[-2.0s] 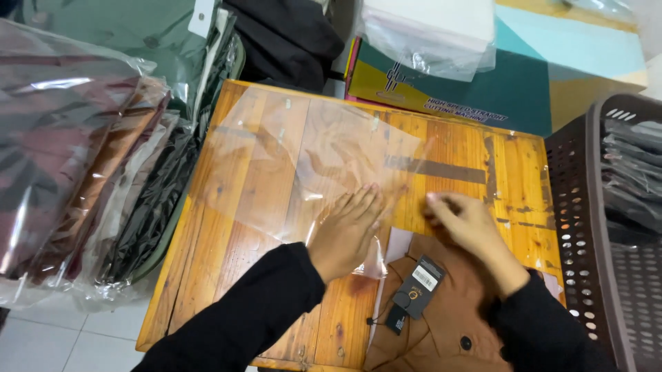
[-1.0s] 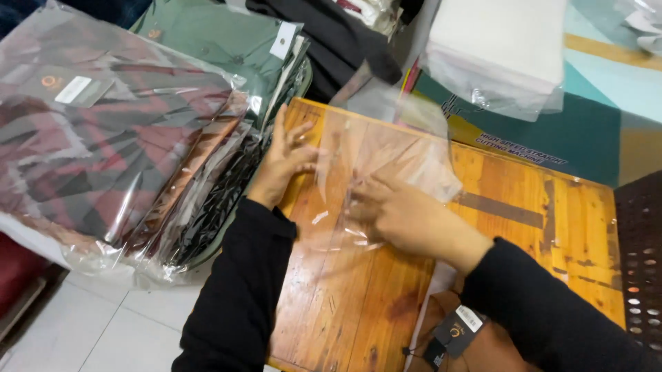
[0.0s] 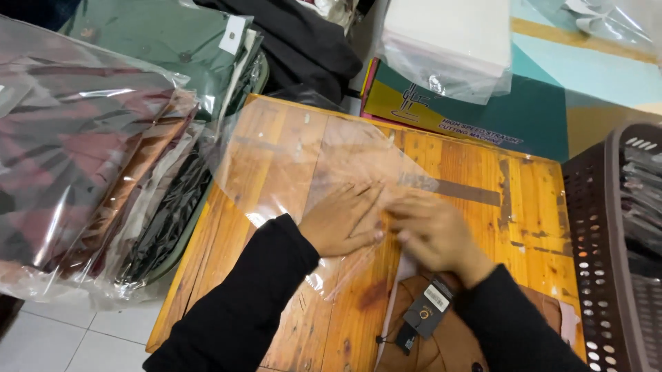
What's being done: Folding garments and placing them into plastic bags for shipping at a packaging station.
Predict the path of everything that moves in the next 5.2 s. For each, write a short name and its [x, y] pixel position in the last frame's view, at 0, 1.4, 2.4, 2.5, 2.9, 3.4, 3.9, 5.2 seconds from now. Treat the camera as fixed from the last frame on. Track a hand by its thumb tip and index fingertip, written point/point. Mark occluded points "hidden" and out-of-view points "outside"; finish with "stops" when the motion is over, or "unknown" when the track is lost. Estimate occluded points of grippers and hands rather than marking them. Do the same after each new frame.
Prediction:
clear plastic bag: [319, 188] [324, 194] [329, 186] [329, 184] [330, 184] [334, 190] [332, 196] [357, 179]
folded brown shirt with tags: [471, 333] [446, 308] [445, 283] [443, 283] [430, 275] [443, 281] [449, 286] [392, 318]
left hand: [381, 235]/[382, 181] [396, 254]/[412, 219] [394, 257]/[408, 216] [395, 258]/[408, 217] [390, 241]/[403, 209] [345, 300]/[349, 256] [360, 321]/[364, 267] [281, 249]/[279, 256]
right hand: [398, 238]/[387, 220] [431, 219]/[438, 221] [367, 351]/[381, 296] [364, 344]/[375, 298] [396, 304]/[396, 285] [373, 317]/[353, 293] [454, 307]/[452, 260] [446, 224]/[442, 216]

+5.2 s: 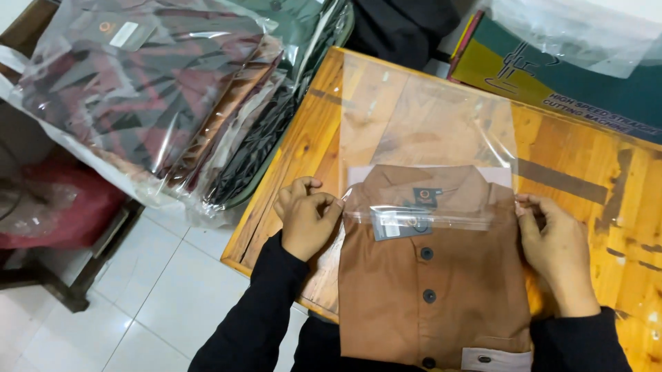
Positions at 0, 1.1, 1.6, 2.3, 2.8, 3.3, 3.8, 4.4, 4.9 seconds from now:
clear plastic bag: [427, 145] [436, 224] [449, 224] [462, 203] [470, 195] [472, 198] [455, 236] [448, 238] [447, 240]
folded brown shirt with tags: [432, 269] [432, 269] [472, 285] [490, 220] [506, 191] [510, 178] [487, 222] [464, 225] [454, 227]
left hand: [338, 201]/[336, 208] [338, 324]/[331, 331] [367, 281]/[367, 258] [386, 241]/[368, 189] [395, 243]/[374, 175] [390, 270]/[369, 213] [411, 269]/[412, 219] [412, 248]/[421, 203] [428, 198]/[432, 153]
right hand: [522, 209]/[519, 200] [552, 350]/[550, 313] [546, 325]/[538, 333] [550, 298]/[550, 269] [526, 317]/[553, 268] [550, 338]/[552, 298] [465, 288]/[508, 242] [487, 259]/[551, 212] [465, 199]/[493, 158]

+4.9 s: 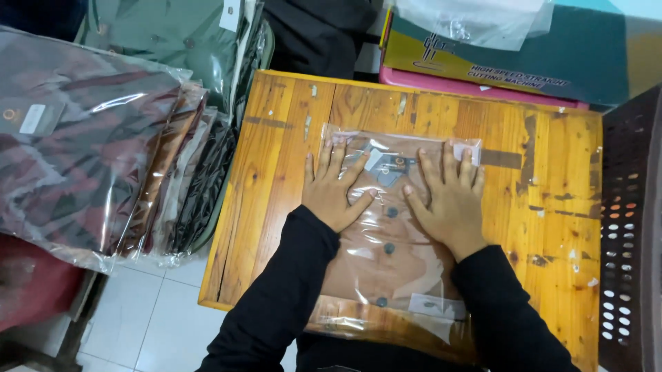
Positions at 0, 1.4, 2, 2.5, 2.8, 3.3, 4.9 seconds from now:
clear plastic bag: [398, 229] [500, 167] [466, 196] [465, 186] [464, 186] [465, 190] [440, 201]
folded brown shirt with tags: [396, 222] [504, 161] [471, 191] [463, 192] stops
left hand: [375, 195]/[369, 154] [548, 212]/[594, 157] [423, 271]/[430, 223] [383, 274]/[399, 245] [383, 266]/[397, 242] [384, 267]/[398, 243] [346, 267]/[340, 256]
right hand: [406, 190]/[422, 148] [462, 287]/[493, 283] [462, 288]/[487, 229] [413, 301]/[412, 287] [381, 296]/[379, 277] [387, 288]/[385, 276] [617, 341]/[592, 335]

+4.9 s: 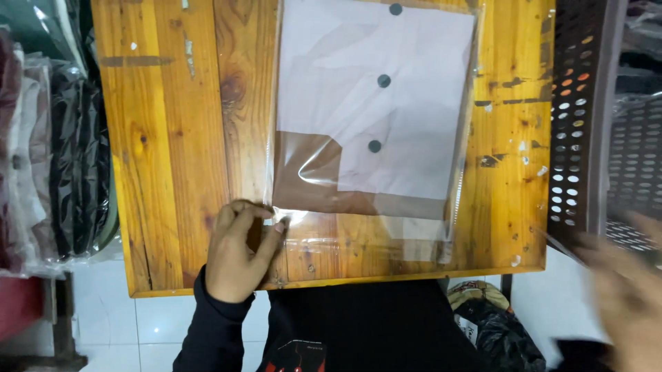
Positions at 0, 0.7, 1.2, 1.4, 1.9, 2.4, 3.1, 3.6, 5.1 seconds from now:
clear plastic bag: [372, 122] [374, 127] [375, 126] [375, 125] [375, 126] [377, 123] [378, 117] [380, 113] [387, 111]
left hand: [280, 224]/[271, 213] [266, 213]/[252, 195] [260, 225]/[273, 220] [272, 236]/[279, 211] [279, 232]/[284, 230] [280, 228]/[280, 221] [278, 207]/[279, 204] [278, 201]/[280, 204] [332, 197]/[315, 150]
right hand: [566, 232]/[541, 233] [453, 228]/[454, 230] [459, 230]/[457, 225] [458, 226]/[457, 223] [455, 234]/[449, 233] [455, 234]/[457, 232] [458, 226]/[460, 219] [453, 216]/[459, 216] [411, 201]/[430, 154]

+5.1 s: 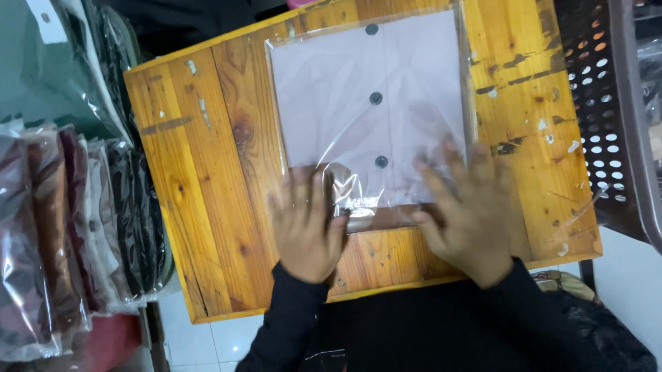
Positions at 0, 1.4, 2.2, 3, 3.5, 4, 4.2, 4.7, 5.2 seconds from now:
clear plastic bag: [374, 124] [337, 173] [344, 187] [333, 176] [260, 207] [317, 202] [343, 173] [356, 174] [161, 237]
folded brown shirt with tags: [374, 124] [347, 162] [354, 179] [345, 164] [274, 196] [325, 197] [356, 165] [361, 171] [182, 220]
left hand: [337, 215]/[315, 174] [286, 203]/[276, 171] [284, 185]/[260, 153] [275, 195]/[255, 185] [266, 279]/[209, 254] [239, 196]/[224, 169] [260, 129]/[243, 103] [272, 152]/[265, 145] [0, 286]/outside
right hand: [418, 206]/[427, 157] [374, 237]/[349, 221] [409, 178]/[421, 126] [408, 144]/[423, 134] [327, 170]/[308, 133] [378, 240]/[353, 201] [433, 191]/[475, 151] [441, 198]/[460, 152] [320, 202]/[304, 178]

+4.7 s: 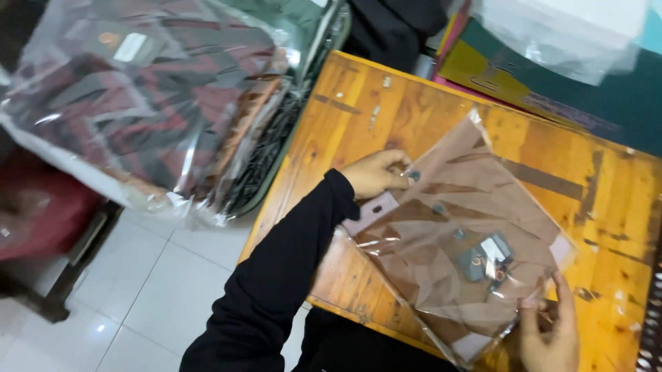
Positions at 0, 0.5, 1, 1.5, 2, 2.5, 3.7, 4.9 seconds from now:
clear plastic bag: [460, 240] [363, 190] [124, 73] [144, 64] [161, 72] [168, 84] [179, 82] hidden
folded brown shirt with tags: [460, 240] [363, 190] [124, 73] [144, 64] [161, 72] [168, 84] [179, 82] hidden
left hand: [414, 181]/[409, 173] [253, 144]/[251, 122] outside [43, 12]/[42, 5] outside outside [138, 8]/outside [443, 206]/[460, 162]
right hand: [523, 301]/[559, 276] [473, 244]/[467, 218] [225, 103]/[208, 72] [224, 120]/[208, 82] [181, 75]/[172, 4] [196, 76]/[192, 25] [211, 73]/[214, 19] [609, 280]/[645, 265]

